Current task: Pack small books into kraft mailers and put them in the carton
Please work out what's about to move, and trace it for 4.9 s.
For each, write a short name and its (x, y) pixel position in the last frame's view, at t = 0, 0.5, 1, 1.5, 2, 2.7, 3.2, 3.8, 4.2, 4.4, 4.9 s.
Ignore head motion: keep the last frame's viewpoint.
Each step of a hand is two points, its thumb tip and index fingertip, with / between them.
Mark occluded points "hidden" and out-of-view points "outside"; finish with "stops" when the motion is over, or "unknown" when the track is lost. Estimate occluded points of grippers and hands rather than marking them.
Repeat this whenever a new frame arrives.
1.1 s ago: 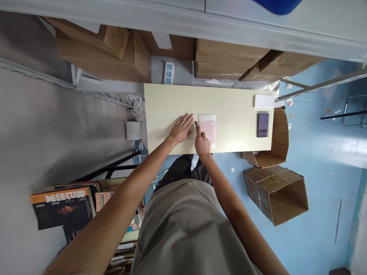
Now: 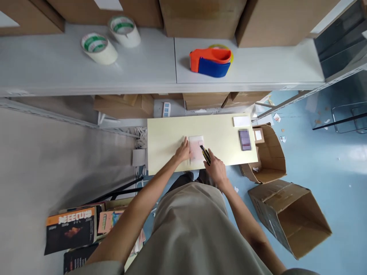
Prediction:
yellow and black utility knife: (206, 155) (255, 78) (251, 64) (256, 67) stops
pink book in white foam sleeve: (196, 148) (196, 148) (196, 148) (198, 150) (201, 149) (198, 134) (194, 139) (195, 139) (197, 138) (197, 138) (192, 140)
left hand: (191, 151)/(191, 140) (244, 108)/(250, 94) (231, 114)/(232, 104) (195, 157)/(191, 153) (199, 155)/(198, 152) (192, 138)/(192, 141) (195, 146)/(197, 144) (173, 141)/(171, 136) (187, 140)/(185, 135) (188, 140)/(183, 134) (195, 148)/(193, 141)
right hand: (206, 162)/(208, 150) (254, 87)/(257, 77) (255, 68)/(256, 61) (208, 152)/(206, 149) (202, 149)/(204, 150) (205, 137)/(200, 136) (191, 144)/(191, 145) (205, 135)/(201, 141) (207, 134)/(202, 139) (207, 134)/(202, 139) (196, 144)/(192, 145)

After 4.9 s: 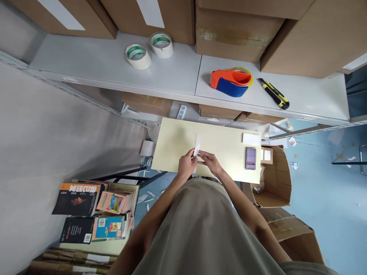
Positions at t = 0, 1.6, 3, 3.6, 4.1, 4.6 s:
pink book in white foam sleeve: (197, 149) (166, 133) (172, 134) stops
left hand: (198, 157)/(198, 149) (157, 147)/(158, 141) outside outside outside outside
right hand: (200, 154)/(196, 154) (164, 146)/(169, 144) outside/(115, 274) outside outside outside

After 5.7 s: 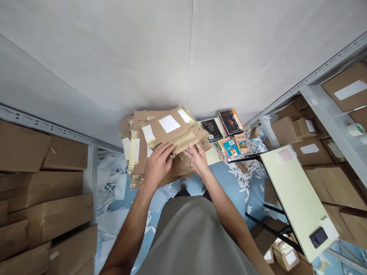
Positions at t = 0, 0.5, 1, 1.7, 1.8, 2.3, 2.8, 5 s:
kraft mailer box with white labels: (172, 130) (149, 113) (224, 145) (303, 179) (309, 183) (321, 184) (323, 178) (315, 185)
kraft mailer box with white labels: (185, 150) (177, 138) (175, 134) (173, 128) stops
left hand: (174, 155)/(178, 145) (133, 132)/(134, 125) unknown
right hand: (190, 145)/(188, 141) (182, 166)/(178, 157) (223, 152)/(218, 147) (334, 206)/(327, 201) (340, 213)/(333, 208) (346, 210)/(340, 210) (348, 199)/(342, 200) (341, 197)/(329, 194)

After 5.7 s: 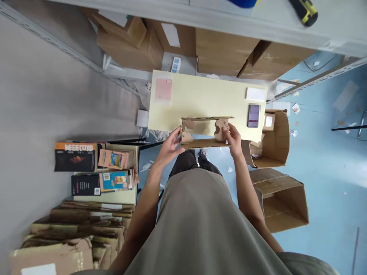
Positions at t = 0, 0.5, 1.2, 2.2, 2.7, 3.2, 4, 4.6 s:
kraft mailer box with white labels: (205, 132) (206, 169) (177, 216) (211, 208) (195, 226) (171, 263) (174, 260) (160, 253)
left hand: (186, 148)/(183, 126) (192, 192)/(183, 161) (157, 245)/(155, 209) (202, 236)/(189, 210) (185, 255)/(174, 231) outside/(151, 264) outside/(155, 261) outside/(142, 258)
right hand: (225, 128)/(223, 123) (226, 164)/(223, 155) (196, 215)/(198, 197) (227, 200)/(222, 187) (210, 219)/(207, 203) (185, 260)/(187, 236) (188, 258)/(190, 235) (173, 248)/(177, 227)

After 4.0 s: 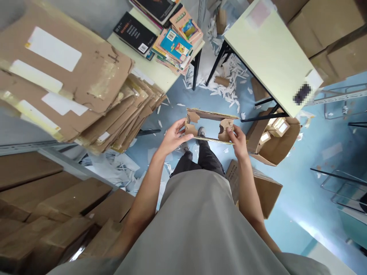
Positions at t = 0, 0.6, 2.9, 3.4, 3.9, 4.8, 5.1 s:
kraft mailer box with white labels: (210, 126) (203, 112) (295, 39) (294, 43) (295, 41) (287, 45) (287, 45)
left hand: (193, 136)/(190, 119) (186, 122)/(182, 107) (287, 26)/(286, 25) (283, 31)/(282, 28) (285, 31)/(284, 29) outside outside
right hand: (229, 128)/(227, 124) (222, 112)/(220, 109) (311, 43)/(302, 49) (307, 48)/(303, 51) (310, 46)/(305, 49) (355, 6)/(358, 1) outside

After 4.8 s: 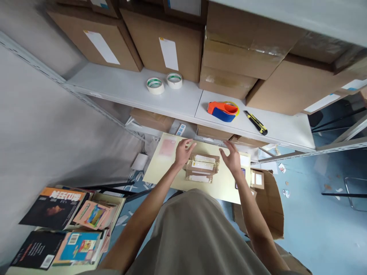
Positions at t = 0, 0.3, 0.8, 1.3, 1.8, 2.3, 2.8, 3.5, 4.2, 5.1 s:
orange and blue tape dispenser: (223, 111) (222, 109) (210, 150) (199, 167) (200, 171) (214, 167) (210, 159) (213, 163) (222, 162) hidden
left hand: (194, 143)/(193, 140) (205, 116)/(209, 118) (205, 161)/(203, 159) (189, 157)/(193, 161) (189, 161)/(191, 163) (177, 158)/(178, 162) (185, 157)/(187, 159) (189, 156)/(189, 158) (192, 158)/(192, 160) (194, 159)/(193, 161)
right hand: (221, 149)/(222, 142) (216, 113)/(223, 107) (205, 156)/(207, 153) (196, 173)/(200, 171) (195, 174)/(203, 176) (206, 170)/(222, 173) (201, 159)/(218, 163) (204, 163)/(221, 168) (213, 165)/(227, 168) unknown

